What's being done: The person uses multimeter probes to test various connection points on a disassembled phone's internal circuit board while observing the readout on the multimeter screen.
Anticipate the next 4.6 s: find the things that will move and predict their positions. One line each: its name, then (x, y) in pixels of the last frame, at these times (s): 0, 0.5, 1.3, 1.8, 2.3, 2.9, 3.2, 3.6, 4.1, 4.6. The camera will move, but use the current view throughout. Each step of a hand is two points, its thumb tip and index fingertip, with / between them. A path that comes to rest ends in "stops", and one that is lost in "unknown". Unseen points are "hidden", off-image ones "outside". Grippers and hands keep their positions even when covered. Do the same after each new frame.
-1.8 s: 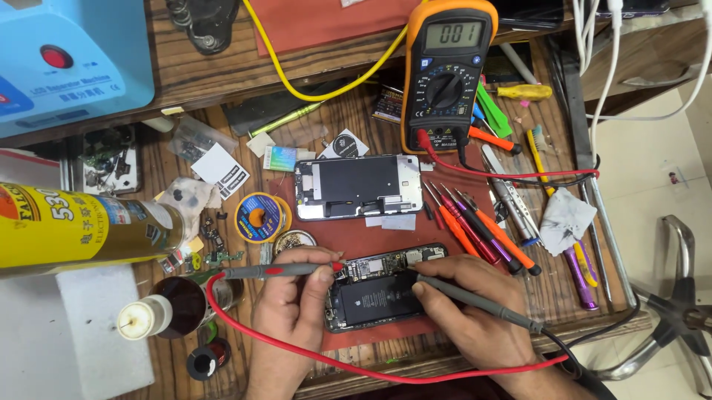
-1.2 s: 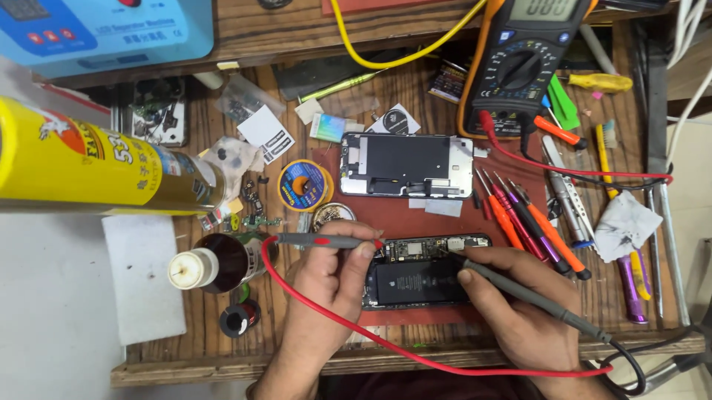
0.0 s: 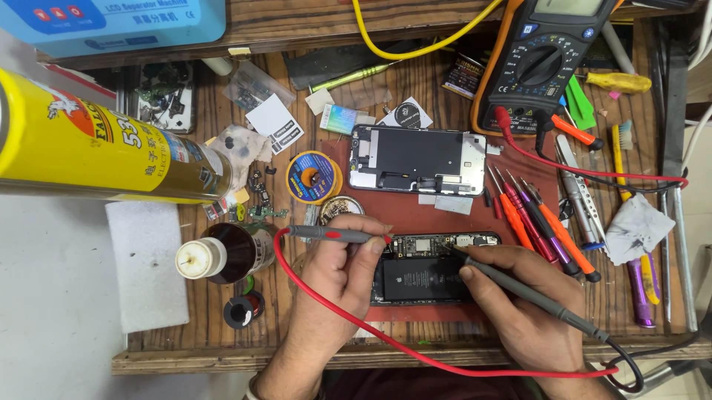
grey multimeter probe with black lead: (531, 294) (531, 294) (531, 292) (536, 293) (534, 292) (534, 294) (539, 295) (553, 295) (553, 275) (550, 275)
right hand: (470, 273)/(475, 250) (472, 272)/(475, 250) (470, 271)/(477, 249) (474, 269)/(478, 249) (472, 270)/(477, 249) (472, 271)/(476, 249) (476, 270)/(481, 251) (486, 273)/(491, 249) (481, 259)/(484, 244) (479, 259)/(482, 244)

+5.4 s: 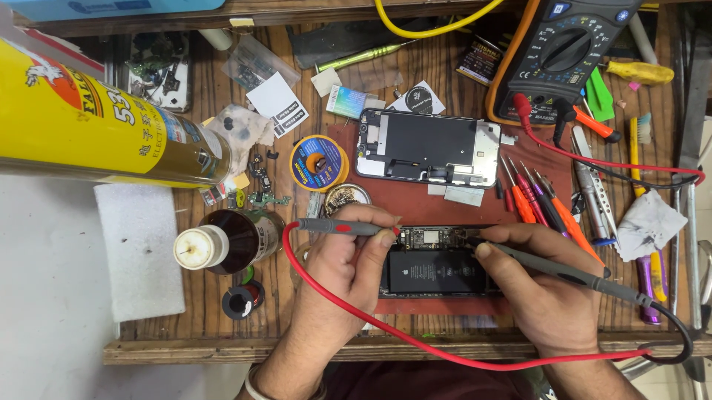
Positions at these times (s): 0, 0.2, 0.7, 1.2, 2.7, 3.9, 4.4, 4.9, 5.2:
grey multimeter probe with black lead: (560, 271) (559, 271) (558, 272) (559, 270) (550, 281) (548, 279) (547, 278) stops
right hand: (487, 251)/(489, 237) (487, 252)/(491, 237) (485, 251)/(489, 236) (486, 252)/(489, 237) (476, 262)/(481, 244) stops

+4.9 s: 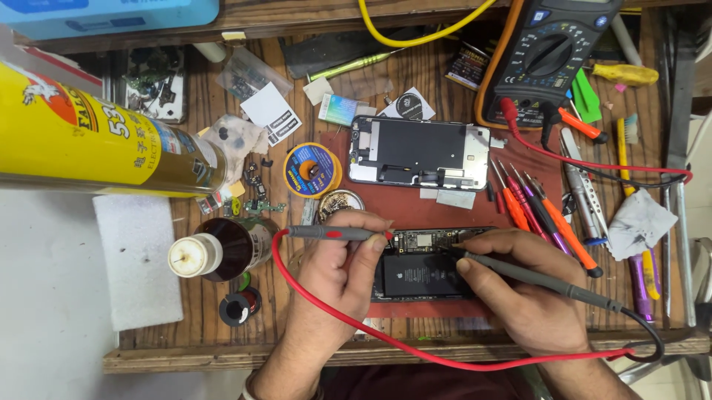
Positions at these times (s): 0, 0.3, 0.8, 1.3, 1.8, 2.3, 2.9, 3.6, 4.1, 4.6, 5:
grey multimeter probe with black lead: (535, 279) (534, 278) (532, 277) (610, 290) (671, 114) (656, 78) (686, 112) (501, 167) (493, 196) (476, 213) (477, 219)
orange and grey digital multimeter: (547, 54) (547, 54) (547, 54) (547, 54) (547, 54) (567, 43) (577, 63) (453, 184) (442, 183) stops
left hand: (378, 238)/(383, 226) (382, 237)/(385, 226) (381, 237)/(383, 225) (381, 237)/(383, 225) (380, 244)/(386, 236) (385, 247)/(383, 238) (379, 245)/(379, 234) (380, 248)/(379, 240) stops
right hand: (467, 265)/(470, 247) (467, 265)/(471, 247) (468, 264)/(470, 246) (544, 245)/(538, 218) (603, 97)/(649, 63) (569, 67)/(627, 24) (599, 87)/(656, 41) (455, 186)/(438, 152) (441, 207)/(428, 158) (439, 237)/(418, 174) (442, 243)/(417, 176)

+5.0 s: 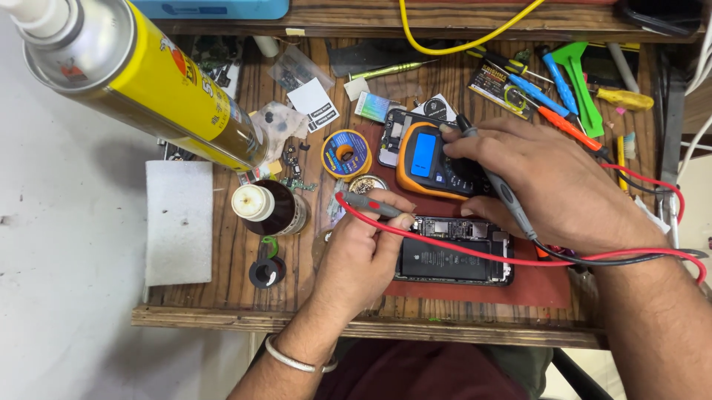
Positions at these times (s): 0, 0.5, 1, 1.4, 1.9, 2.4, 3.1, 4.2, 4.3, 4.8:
grey multimeter probe with red lead: (375, 206) (376, 206) (378, 209) (377, 214) stops
grey multimeter probe with black lead: (501, 187) (520, 177) (576, 273) (525, 275) stops
right hand: (467, 210)/(451, 147) (472, 194)/(473, 121) (521, 255)/(522, 232) (471, 259)/(478, 241) (472, 257)/(483, 241) (475, 258)/(483, 246) (475, 258)/(484, 244) (465, 259)/(472, 242) stops

